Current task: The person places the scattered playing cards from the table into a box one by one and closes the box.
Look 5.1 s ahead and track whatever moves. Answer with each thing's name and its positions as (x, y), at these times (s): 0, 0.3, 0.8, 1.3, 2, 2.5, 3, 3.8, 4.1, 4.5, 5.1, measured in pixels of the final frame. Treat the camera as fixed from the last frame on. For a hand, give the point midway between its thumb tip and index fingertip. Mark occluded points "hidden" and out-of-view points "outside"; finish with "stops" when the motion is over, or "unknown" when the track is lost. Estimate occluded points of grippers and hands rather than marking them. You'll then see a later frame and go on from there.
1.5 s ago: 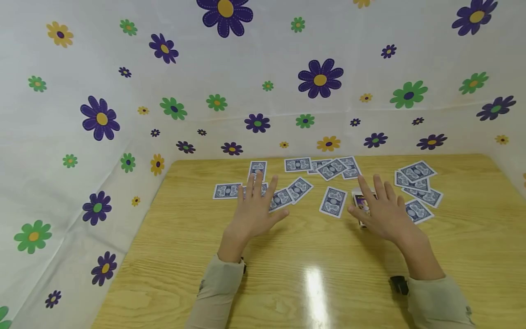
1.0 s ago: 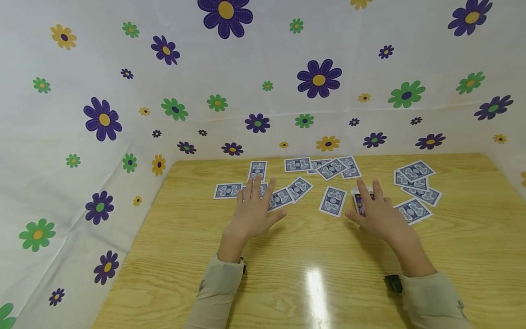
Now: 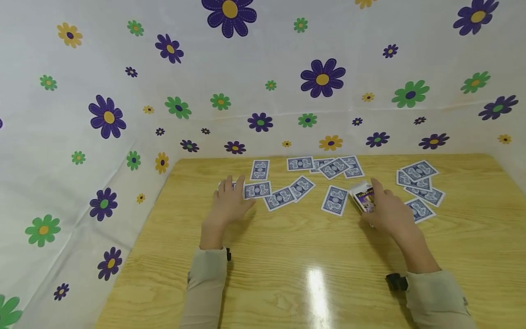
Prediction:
purple playing card box: (367, 199) (365, 199) (367, 199) (369, 201) (370, 201) (372, 200) (368, 201) (357, 201) (350, 203) stops
blue-backed playing card: (231, 189) (231, 189) (229, 186) (231, 188) (231, 188) (230, 186) (240, 178) (291, 179) (300, 181) (309, 189) (312, 194)
left hand: (242, 186) (229, 187) (221, 186) (216, 185) (217, 183) (217, 185) (226, 176) (273, 179) (281, 181) (289, 183) (289, 183)
right hand: (353, 196) (351, 194) (351, 194) (352, 196) (355, 195) (356, 194) (351, 195) (342, 195) (335, 198) (334, 199) (333, 201)

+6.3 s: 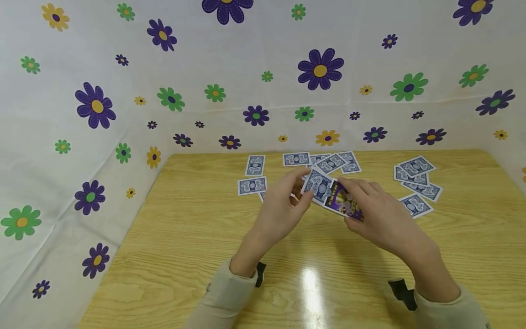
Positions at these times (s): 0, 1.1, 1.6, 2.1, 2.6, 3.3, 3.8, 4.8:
blue-backed playing card: (321, 187) (332, 190) (335, 190) (338, 187) (339, 186) (332, 188) (340, 192) hidden
left hand: (300, 181) (308, 186) (310, 188) (309, 188) (310, 190) (301, 185) (312, 192) (295, 181)

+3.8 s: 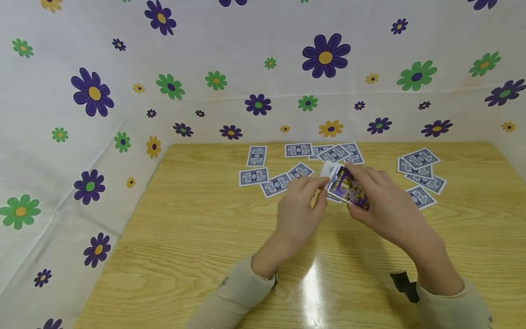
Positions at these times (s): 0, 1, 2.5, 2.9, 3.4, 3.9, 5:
blue-backed playing card: (253, 176) (253, 176) (252, 176) (250, 176) (248, 178) (243, 178) (275, 165)
left hand: (315, 184) (298, 173) (242, 174) (241, 177) (239, 178) (233, 176) (258, 165)

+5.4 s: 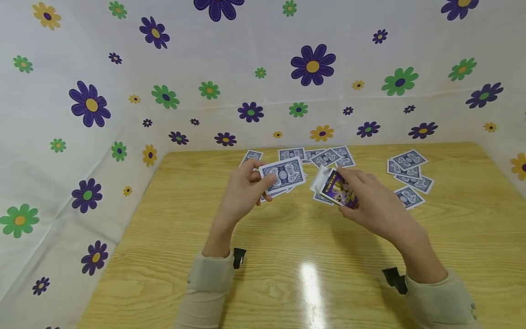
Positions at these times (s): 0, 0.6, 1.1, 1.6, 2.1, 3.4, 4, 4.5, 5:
purple playing card box: (339, 189) (335, 192) (334, 193) (335, 195) (335, 198) stops
blue-backed playing card: (283, 175) (292, 174) (297, 177) (300, 181) (301, 181) (308, 186) (317, 190) (323, 195) hidden
left hand: (264, 173) (271, 177) (276, 179) (276, 174) (276, 172) (284, 175) (292, 183) (296, 190) (298, 193)
right hand: (327, 187) (322, 190) (321, 190) (320, 192) (319, 193) stops

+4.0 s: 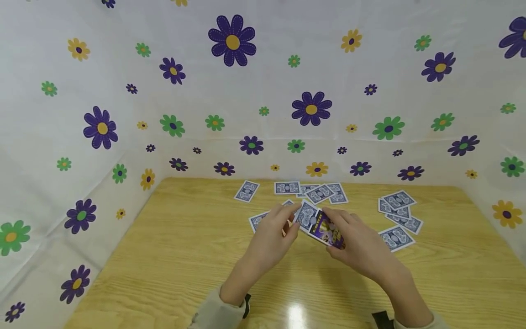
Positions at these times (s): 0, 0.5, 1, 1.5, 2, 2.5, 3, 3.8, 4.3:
left hand: (290, 212) (293, 219) (295, 222) (295, 221) (280, 208) (255, 209) (253, 216) (248, 215) (251, 204)

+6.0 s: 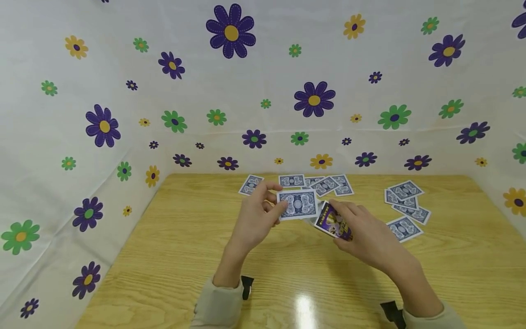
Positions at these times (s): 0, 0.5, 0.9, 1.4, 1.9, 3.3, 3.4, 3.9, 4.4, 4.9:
blue-backed playing card: (297, 204) (299, 206) (297, 206) (297, 209) (299, 213) (303, 213) (305, 212) (308, 213) stops
left hand: (276, 195) (278, 196) (276, 195) (275, 197) (278, 198) (281, 198) (282, 196) (282, 196) (282, 199) (288, 201)

